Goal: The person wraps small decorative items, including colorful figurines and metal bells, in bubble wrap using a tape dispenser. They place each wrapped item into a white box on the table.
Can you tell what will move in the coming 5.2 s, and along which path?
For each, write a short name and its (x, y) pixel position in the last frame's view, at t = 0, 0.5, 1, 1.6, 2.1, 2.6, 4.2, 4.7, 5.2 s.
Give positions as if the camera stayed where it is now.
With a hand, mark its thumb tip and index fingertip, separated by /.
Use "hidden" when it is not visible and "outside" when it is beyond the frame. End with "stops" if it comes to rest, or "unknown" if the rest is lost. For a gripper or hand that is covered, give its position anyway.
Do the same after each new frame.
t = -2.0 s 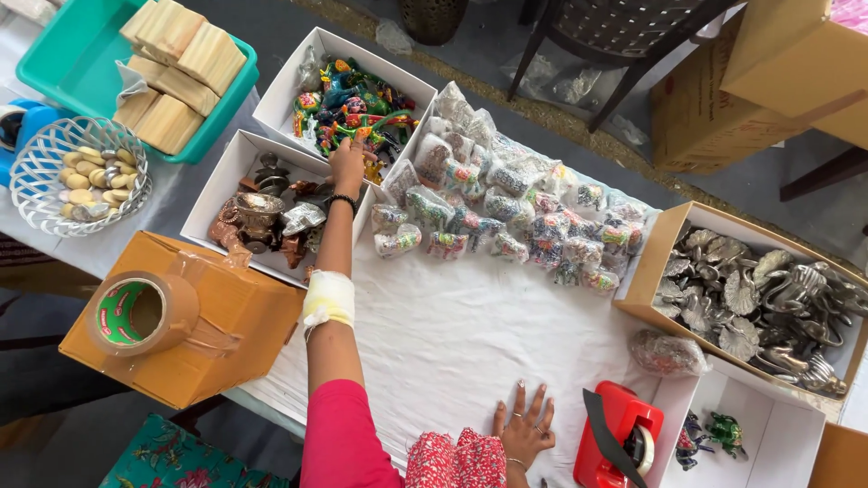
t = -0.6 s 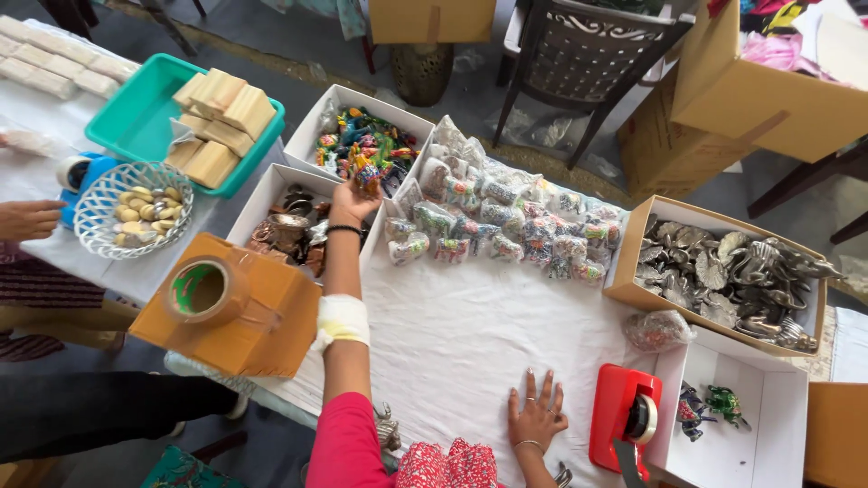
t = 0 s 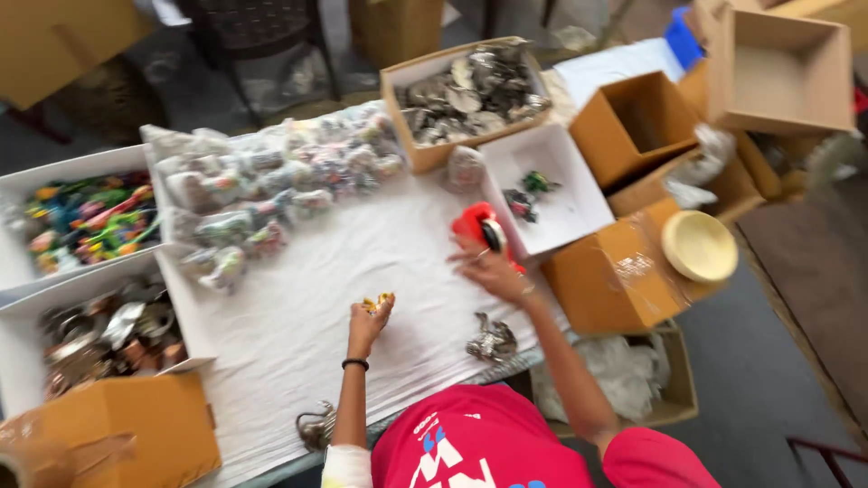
yellow painted elephant figurine: (377, 302) (387, 321) (372, 329) stops
small bubble wrap sheet: hidden hidden hidden hidden (598, 368) (615, 371) (384, 291) (397, 301) (369, 297)
long crumpled bubble wrap: (700, 163) (700, 163) (719, 171) (684, 176) stops
left hand: (394, 298)/(377, 311) (409, 325)/(364, 309) (435, 314)/(404, 301) (420, 313)/(409, 302) (416, 328)/(416, 321) (506, 337)/(507, 333) (391, 338)/(360, 304) (436, 363)/(445, 352) (395, 311)/(372, 306)
right hand: (461, 268)/(457, 244) (716, 199)/(703, 193) (767, 160)/(766, 156) (743, 218)/(754, 189) (614, 347)/(617, 350) (643, 365)/(642, 358) unknown

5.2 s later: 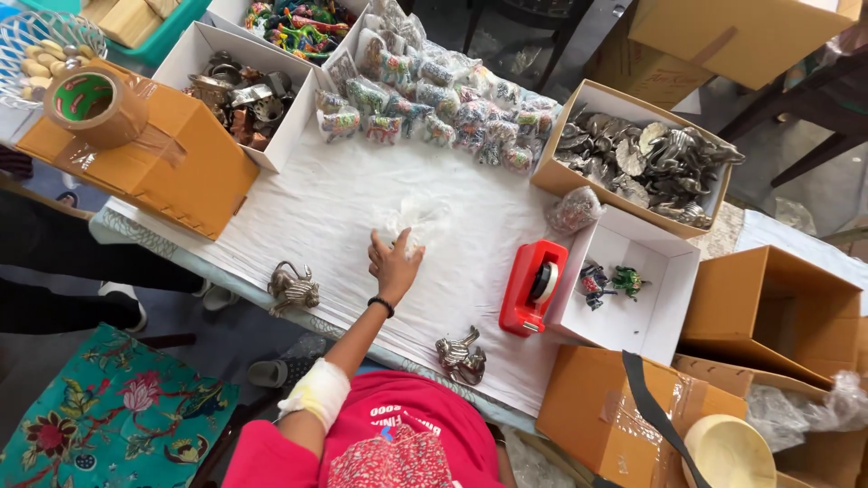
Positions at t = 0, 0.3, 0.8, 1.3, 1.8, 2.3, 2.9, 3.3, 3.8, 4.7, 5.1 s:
yellow painted elephant figurine: (396, 252) (396, 252) (396, 252) (396, 252) (396, 252) (396, 252) (407, 257) (407, 230) (411, 238) (402, 224) (402, 224)
small bubble wrap sheet: (418, 228) (418, 218) (406, 248) (400, 194) (422, 244) (418, 236) (406, 207) (399, 226) (401, 235) (393, 230) (412, 238)
left hand: (422, 253)/(412, 232) (413, 244)/(415, 233) (389, 279)/(411, 250) (378, 242)/(388, 235) (378, 217)/(379, 196) (360, 207)/(368, 193) (380, 240)/(366, 199) (370, 254)/(364, 227) (389, 189)/(389, 195) (360, 220)/(360, 216) (372, 217)/(376, 206)

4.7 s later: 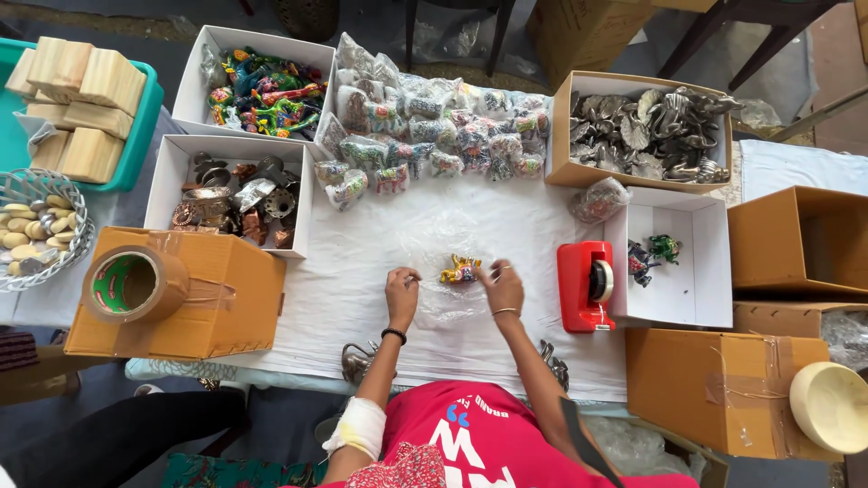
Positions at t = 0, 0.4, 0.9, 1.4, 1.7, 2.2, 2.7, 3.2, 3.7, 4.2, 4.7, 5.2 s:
yellow painted elephant figurine: (461, 270) (461, 270) (462, 267) (467, 272) (461, 272) (465, 280) (465, 280) (465, 280) (466, 276) (463, 280) (468, 274) (464, 288)
small bubble wrap sheet: (450, 275) (468, 275) (461, 276) (461, 276) (461, 276) (464, 282) (467, 267) (469, 264) (470, 257) (465, 263) (469, 272) (451, 289)
left hand: (416, 277)/(414, 274) (427, 271)/(426, 258) (445, 297)/(428, 265) (456, 321)/(430, 272) (455, 335)/(435, 284) (422, 324)/(424, 306) (426, 262)/(424, 267) (447, 269)/(436, 254) (458, 264)/(460, 264) (454, 265)/(448, 205) (454, 261)/(461, 259) (436, 320)/(447, 311)
right hand: (471, 270)/(494, 268) (505, 270)/(524, 263) (474, 278)/(467, 261) (472, 265)/(472, 252) (467, 280)/(473, 257) (501, 318)/(496, 303) (501, 278)/(509, 266) (494, 273)/(498, 256) (474, 253)/(491, 216) (469, 258)/(466, 208) (467, 289)/(459, 251) (481, 299)/(456, 275)

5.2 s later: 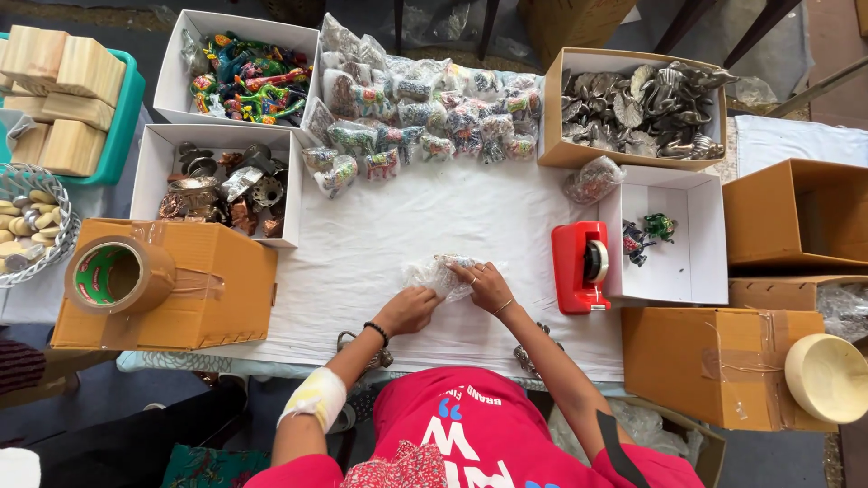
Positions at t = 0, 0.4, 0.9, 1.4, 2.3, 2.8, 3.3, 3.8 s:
yellow painted elephant figurine: (458, 274) (461, 274) (465, 273) (467, 256) (455, 245) (453, 237) (464, 239) (462, 248)
small bubble wrap sheet: (445, 275) (461, 274) (465, 273) (467, 256) (457, 244) (455, 238) (468, 237) (458, 256)
left hand: (431, 306)/(442, 297) (440, 277)/(448, 264) (451, 286)/(460, 254) (454, 269)/(464, 236) (444, 256)/(448, 224) (431, 247)/(448, 237) (447, 255)/(462, 236) (459, 247)/(458, 242)
right hand: (476, 284)/(450, 261) (474, 283)/(452, 265) (489, 302)/(470, 281) (474, 276)/(476, 235) (474, 254)/(478, 226) (521, 257)/(532, 241) (608, 284)/(615, 280) (600, 314)/(613, 308)

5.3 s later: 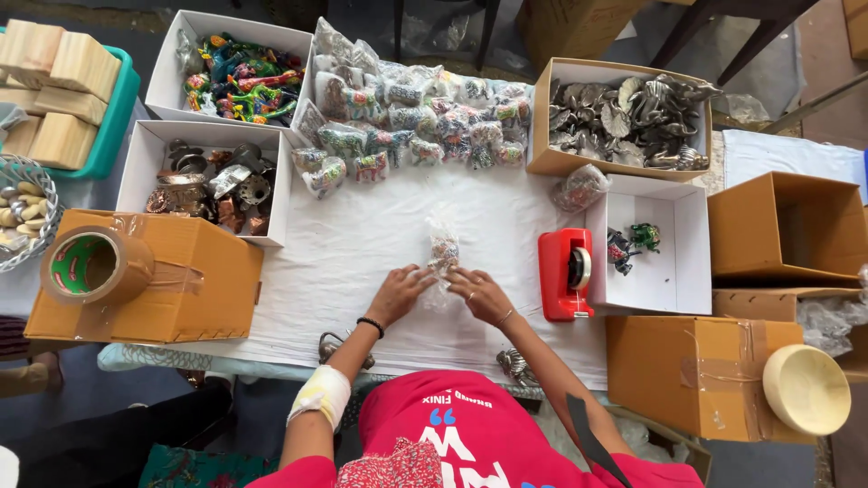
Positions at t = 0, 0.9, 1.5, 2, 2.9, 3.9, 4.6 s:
yellow painted elephant figurine: (443, 255) (452, 258) (452, 258) (453, 261) (468, 300) (458, 316) (454, 301)
small bubble wrap sheet: (442, 255) (449, 254) (446, 249) (453, 257) (471, 291) (458, 315) (454, 299)
left hand: (415, 288)/(433, 274) (449, 280)/(444, 282) (454, 277)/(446, 271) (459, 276)/(435, 246) (470, 322)/(474, 296) (458, 306)/(468, 300) (462, 311)/(458, 281)
right hand: (463, 290)/(449, 285) (459, 280)/(470, 261) (457, 266)/(465, 249) (464, 270)/(465, 248) (491, 264)/(506, 239) (474, 324)/(457, 288) (584, 305)/(621, 294)

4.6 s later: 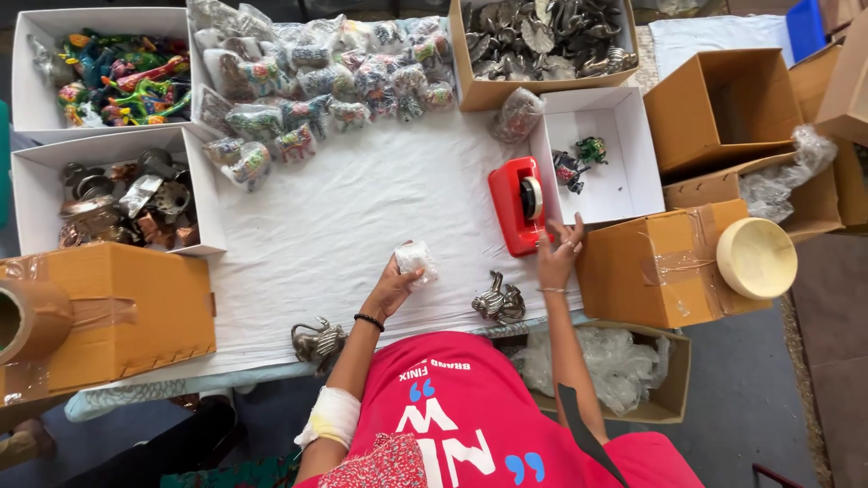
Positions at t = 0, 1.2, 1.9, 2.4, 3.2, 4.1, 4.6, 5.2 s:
yellow painted elephant figurine: (414, 263) (411, 262) (412, 261) (412, 260) (417, 263) (423, 264) (411, 264) (387, 224)
small bubble wrap sheet: (414, 262) (411, 261) (412, 261) (412, 259) (417, 263) (423, 262) (411, 262) (386, 222)
piece of clear tape: hidden (547, 243) (511, 266) (429, 266) (425, 268) hidden hidden hidden
left hand: (423, 271)/(414, 242) (418, 268)/(406, 242) (419, 269)/(407, 241) (418, 270)/(403, 240) (413, 273)/(408, 242) (419, 276)/(411, 241) (408, 255)/(401, 236) (365, 205)/(373, 198)
right hand: (540, 233)/(573, 214) (541, 247)/(554, 240) (513, 265)/(524, 255) (437, 248)/(441, 243) (431, 263)/(440, 252) (422, 270)/(445, 261) (416, 283)/(432, 265) (389, 241)/(417, 213)

